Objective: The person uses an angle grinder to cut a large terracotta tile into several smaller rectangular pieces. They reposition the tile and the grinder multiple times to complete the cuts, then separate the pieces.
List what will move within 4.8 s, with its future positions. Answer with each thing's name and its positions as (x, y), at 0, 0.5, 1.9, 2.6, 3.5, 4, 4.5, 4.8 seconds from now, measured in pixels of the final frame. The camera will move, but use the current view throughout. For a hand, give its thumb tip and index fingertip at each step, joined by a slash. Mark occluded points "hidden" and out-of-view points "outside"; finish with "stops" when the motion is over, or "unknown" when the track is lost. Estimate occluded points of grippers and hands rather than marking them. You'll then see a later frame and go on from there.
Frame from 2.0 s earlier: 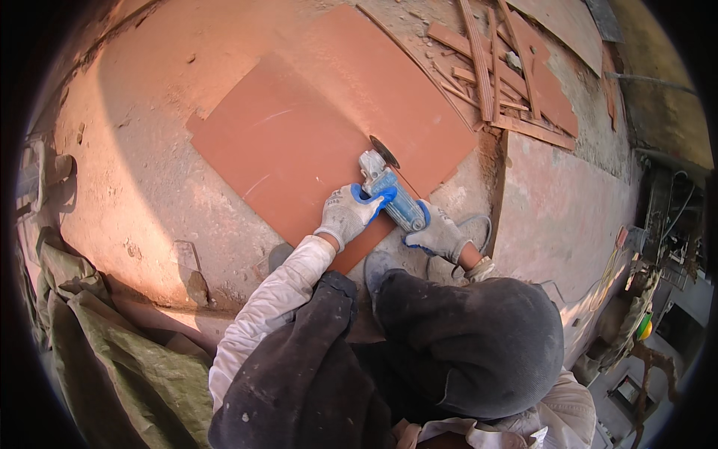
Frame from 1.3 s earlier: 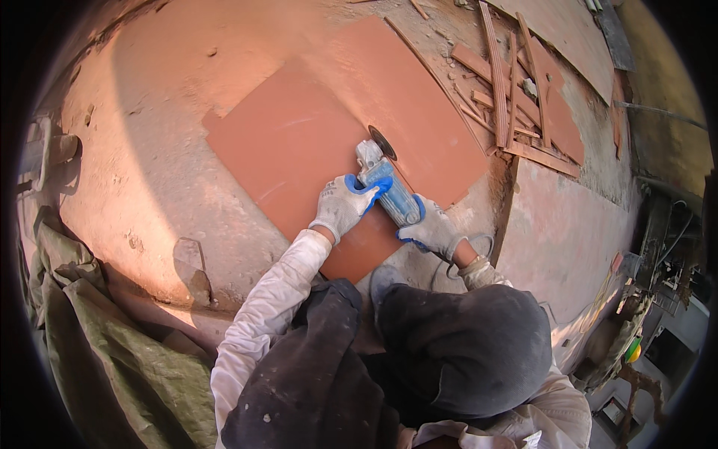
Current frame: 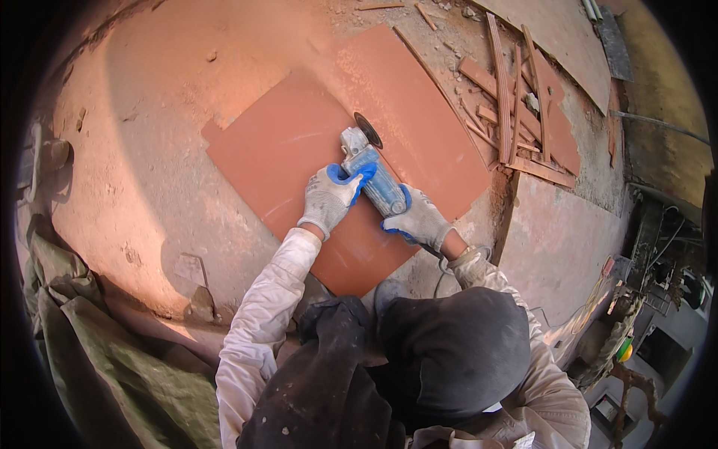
blue angle grinder: (374, 171) (363, 158) (327, 126) (318, 113) (307, 104) (304, 98) (306, 106) (308, 113)
left hand: (367, 175)/(353, 190) (353, 163)/(340, 177) (320, 125)/(312, 139) (307, 113)/(300, 130) (297, 100)/(292, 118) (297, 98)/(290, 115) (299, 104)/(291, 123) (302, 111)/(294, 132)
right hand: (386, 223)/(392, 199) (374, 211)/(382, 185) (342, 175)/(350, 158) (332, 163)/(341, 145) (319, 150)/(329, 133) (319, 148)/(328, 132) (323, 156)/(332, 140) (327, 164)/(336, 145)

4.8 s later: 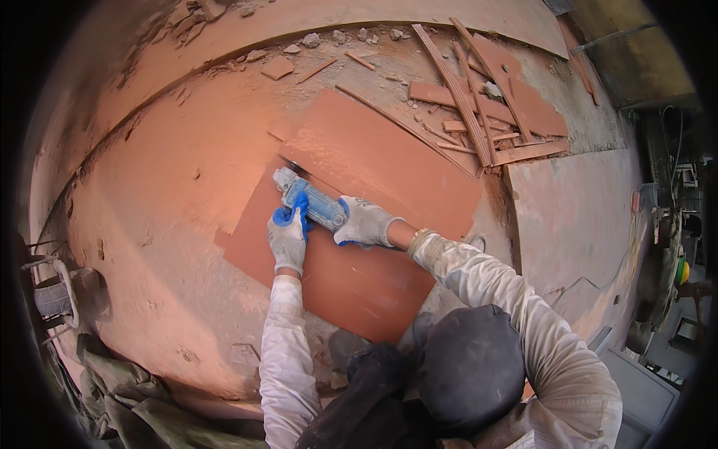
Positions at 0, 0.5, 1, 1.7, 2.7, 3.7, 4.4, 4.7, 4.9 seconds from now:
blue angle grinder: (309, 199) (325, 211) (344, 222) (343, 267) (273, 213) stops
left hand: (302, 199)/(304, 218) (316, 214)/(314, 228) (337, 226)/(330, 240) (333, 271)/(326, 257) (269, 210)/(282, 214) (272, 208)/(286, 215) (263, 210)/(276, 210) stops
right hand: (340, 238)/(343, 216) (356, 250)/(359, 226) (376, 260)/(376, 233) (381, 305)/(379, 272) (302, 250)/(311, 223) stops

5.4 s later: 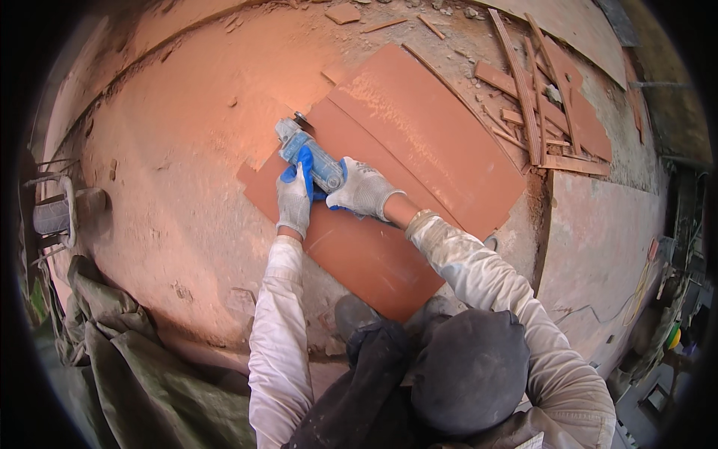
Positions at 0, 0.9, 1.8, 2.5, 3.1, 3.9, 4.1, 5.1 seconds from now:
blue angle grinder: (310, 155) (316, 160) (320, 165) (327, 167) (333, 173) (335, 174) (339, 178) (351, 188)
left hand: (302, 151)/(316, 161) (310, 154)/(323, 170) (317, 160)/(324, 177) (323, 164)/(331, 179) (331, 171)/(336, 186) (331, 174)/(338, 186) (335, 177)/(342, 191) (349, 190)/(352, 196)
right hand: (332, 200)/(346, 180) (339, 206)/(350, 185) (342, 211)/(348, 179) (350, 214)/(362, 191) (356, 221)/(368, 198) (357, 222)/(368, 197) (361, 225)/(370, 200) (374, 236)/(383, 209)

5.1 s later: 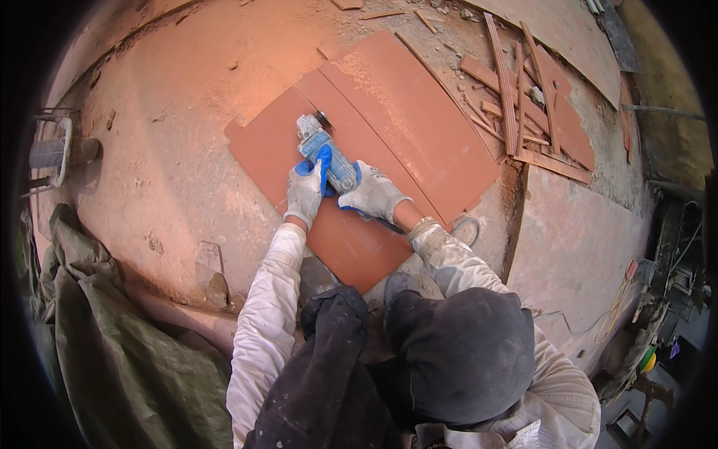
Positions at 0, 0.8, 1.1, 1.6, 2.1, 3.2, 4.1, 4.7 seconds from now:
blue angle grinder: (328, 154) (329, 156) (332, 159) (334, 160) (337, 163) (347, 175) (349, 176) (354, 182)
left hand: (325, 155)/(328, 164) (325, 153)/(331, 164) (331, 157)/(335, 168) (332, 158)/(336, 168) (335, 163)/(338, 176) (347, 176)/(350, 182) (347, 178)/(352, 184) (352, 186)/(354, 189)
right hand: (342, 200)/(355, 178) (344, 202)/(356, 180) (349, 206)/(360, 182) (349, 206)/(360, 183) (353, 211)/(362, 188) (364, 223)/(374, 200) (366, 223)/(373, 202) (366, 231)/(374, 208)

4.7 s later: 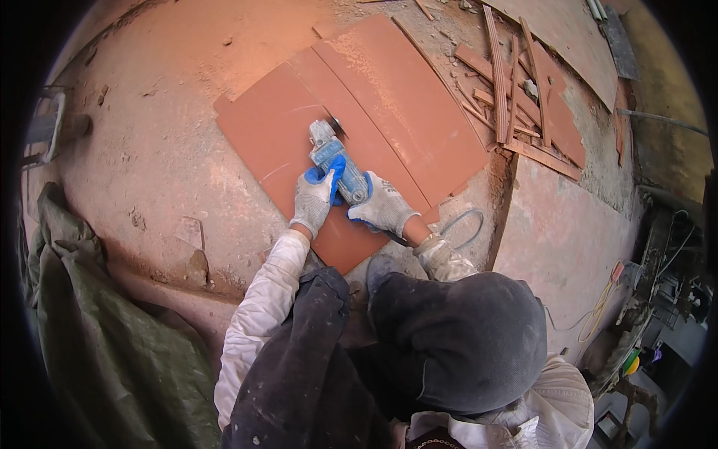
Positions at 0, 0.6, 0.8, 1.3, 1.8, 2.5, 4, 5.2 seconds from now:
blue angle grinder: (338, 162) (340, 165) (342, 166) (347, 173) (349, 175) (349, 182) (361, 195) (369, 204)
left hand: (336, 165)/(338, 169) (339, 168)/(339, 175) (341, 169)/(342, 178) (345, 176)/(345, 184) (348, 181)/(347, 186) (350, 186)/(328, 172) (355, 196)/(343, 181) (370, 204)/(353, 194)
right hand: (348, 211)/(358, 189) (353, 216)/(362, 194) (355, 218)/(363, 195) (358, 223)/(367, 197) (363, 224)/(372, 198) (364, 229)/(375, 203) (375, 244)/(386, 214) (381, 252)/(391, 225)

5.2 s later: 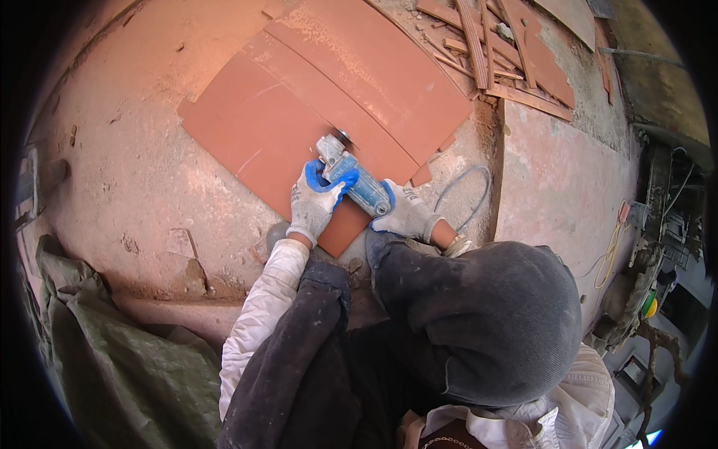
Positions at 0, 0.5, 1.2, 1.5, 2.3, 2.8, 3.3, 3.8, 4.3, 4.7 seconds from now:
blue angle grinder: (353, 176) (357, 180) (362, 183) (363, 186) (368, 192) (371, 193) (373, 196) (378, 201) (381, 203) (383, 205)
left hand: (353, 176)/(335, 169) (357, 180)/(337, 176) (356, 190)/(337, 181) (357, 192)/(338, 183) (362, 197)/(339, 188) (365, 200)/(342, 192) (370, 201)/(342, 195) (375, 206)/(346, 195) (383, 208)/(348, 198) (383, 210)/(351, 195)
right hand: (376, 224)/(382, 193) (378, 227)/(384, 197) (382, 231)/(387, 201) (383, 233)/(388, 204) (386, 238)/(387, 206) (389, 240)/(392, 212) (391, 242)/(393, 213) (395, 245)/(398, 218) (398, 248)/(400, 219) (399, 251)/(403, 223)

